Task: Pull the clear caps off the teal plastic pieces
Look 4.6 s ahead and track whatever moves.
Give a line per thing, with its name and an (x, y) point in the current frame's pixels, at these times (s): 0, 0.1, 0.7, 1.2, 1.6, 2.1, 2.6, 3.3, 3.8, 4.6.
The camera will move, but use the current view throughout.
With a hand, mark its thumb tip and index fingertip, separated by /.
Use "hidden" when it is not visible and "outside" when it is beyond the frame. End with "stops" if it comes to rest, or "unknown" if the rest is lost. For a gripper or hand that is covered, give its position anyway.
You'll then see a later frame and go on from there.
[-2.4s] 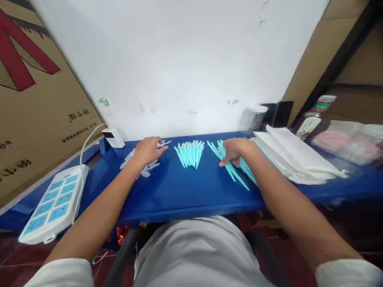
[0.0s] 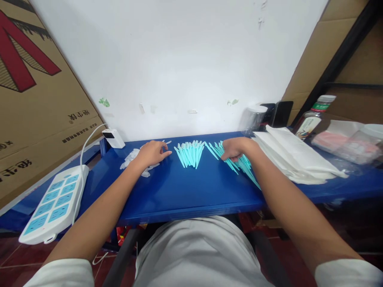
bunch of teal plastic pieces: (226, 158) (226, 158) (225, 156) (223, 154) (221, 155) (222, 154) (211, 140) (196, 140) (196, 139) (197, 135)
left hand: (172, 153)/(167, 152) (172, 152)/(167, 152) (172, 153)/(168, 152) (172, 153)/(168, 153) (172, 154)/(168, 153) (171, 154)/(168, 153) (169, 151)/(165, 150) (168, 149)/(170, 147) (165, 150)/(166, 150) (174, 140)/(174, 144)
right hand: (225, 161)/(234, 161) (225, 161)/(234, 161) (223, 158)/(231, 158) (218, 153)/(225, 155) (208, 151)/(223, 154) (215, 155)/(219, 152) (211, 147)/(216, 150) (197, 145)/(204, 152) (196, 143)/(209, 151) (197, 139)/(204, 147)

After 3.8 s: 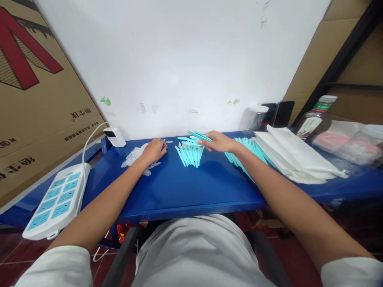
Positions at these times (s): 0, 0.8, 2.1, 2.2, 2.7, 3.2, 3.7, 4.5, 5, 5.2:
clear plastic cap: hidden (172, 141) (177, 140) (177, 141) (176, 142) (179, 144) hidden hidden hidden hidden
left hand: (165, 149)/(166, 149) (175, 139)/(175, 143) (177, 142)/(176, 140) (176, 141)/(176, 141) (177, 141)/(176, 144) (180, 141)/(178, 147) (163, 148)/(163, 145) (170, 148)/(174, 143) (173, 138)/(170, 138) (174, 138)/(171, 138)
right hand: (197, 142)/(209, 150) (198, 138)/(205, 146) (198, 140)/(208, 148) (198, 140)/(208, 148) (197, 143)/(207, 149) (192, 144)/(201, 150) (195, 140)/(206, 147) stops

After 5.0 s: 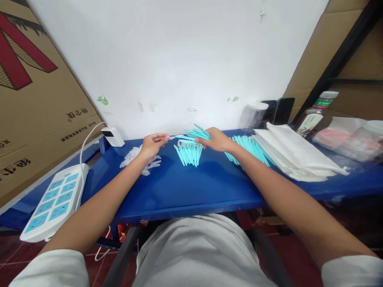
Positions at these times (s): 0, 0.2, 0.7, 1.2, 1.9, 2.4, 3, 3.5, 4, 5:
clear plastic cap: hidden hidden hidden hidden hidden (160, 145) (166, 137) (175, 135) stops
left hand: (171, 137)/(168, 136) (172, 136)/(170, 136) (171, 136)/(169, 136) (174, 141)/(172, 139) (159, 149)/(159, 147) (162, 150)/(160, 149) (171, 140)/(172, 132) (174, 136)/(172, 134) (177, 138)/(175, 137) (176, 140)/(174, 136)
right hand: (194, 140)/(204, 146) (193, 140)/(204, 147) (194, 140)/(205, 147) (194, 143)/(205, 149) (195, 141)/(206, 147) (195, 142)/(206, 148) (194, 144)/(205, 150) (194, 148)/(205, 152) stops

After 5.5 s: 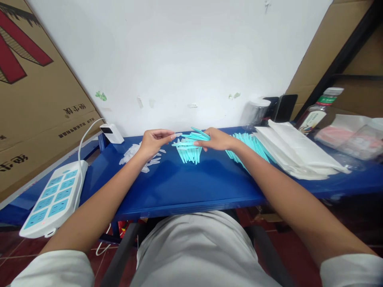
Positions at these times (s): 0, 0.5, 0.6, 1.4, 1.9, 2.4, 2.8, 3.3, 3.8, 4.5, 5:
bunch of teal plastic pieces: (194, 139) (191, 145) (191, 146) (193, 142) (193, 142) (194, 142) (195, 140) (195, 140) (193, 142) (195, 137) (194, 141)
clear plastic cap: hidden hidden hidden hidden hidden (164, 142) (173, 138) (181, 142) (184, 144) hidden hidden
left hand: (176, 138)/(174, 134) (180, 143)/(178, 139) (180, 144)/(179, 140) (165, 147)/(164, 143) (164, 143)/(167, 140) (167, 142)/(164, 144) (174, 133)/(176, 138) (182, 143)/(180, 142) (185, 145)/(184, 143) (175, 145)/(176, 140) (169, 150)/(164, 151)
right hand: (194, 146)/(204, 150) (192, 153)/(203, 156) (192, 155)/(203, 157) (196, 151)/(208, 154) (196, 151)/(208, 153) (196, 150)/(208, 153) (196, 147)/(207, 151) (196, 147)/(207, 152) (194, 149)/(205, 154) (193, 144)/(205, 149) (195, 147)/(207, 151)

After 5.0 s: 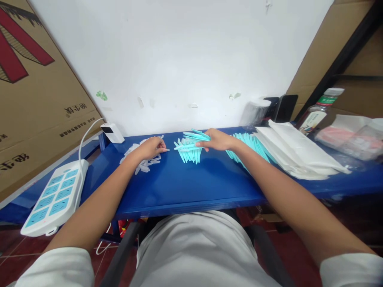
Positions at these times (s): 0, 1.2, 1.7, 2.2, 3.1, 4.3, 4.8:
clear plastic cap: (166, 148) (181, 135) (181, 136) (180, 136) (183, 141) hidden hidden
clear plastic cap: hidden hidden hidden hidden hidden (161, 154) (170, 154)
left hand: (170, 150)/(165, 151) (180, 137)/(179, 135) (179, 139)/(177, 135) (180, 139)/(176, 134) (185, 144)/(180, 143) (160, 156)/(158, 155) (170, 153)/(168, 151)

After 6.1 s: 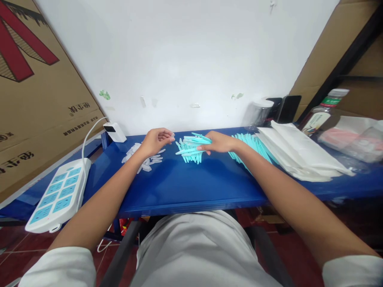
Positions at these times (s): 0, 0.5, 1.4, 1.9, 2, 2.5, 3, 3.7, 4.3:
bunch of teal plastic pieces: (196, 143) (192, 151) (189, 154) (193, 151) stops
clear plastic cap: (174, 138) (183, 140) (186, 142) hidden hidden hidden hidden hidden hidden
clear plastic cap: hidden hidden hidden hidden (163, 150) (173, 151) (181, 142) (185, 145) (186, 147)
left hand: (176, 140)/(174, 137) (185, 141)/(182, 139) (188, 143)/(189, 143) (166, 152)/(162, 149) (167, 154)/(161, 152) (176, 153)/(171, 155) (182, 141)/(184, 142) (187, 145)/(184, 147) (187, 148)/(186, 148)
right hand: (197, 151)/(209, 155) (195, 159)/(207, 161) (192, 163)/(203, 164) (197, 158)/(209, 160) (197, 158)/(209, 160) (197, 159)/(209, 161) (197, 159)/(207, 160) stops

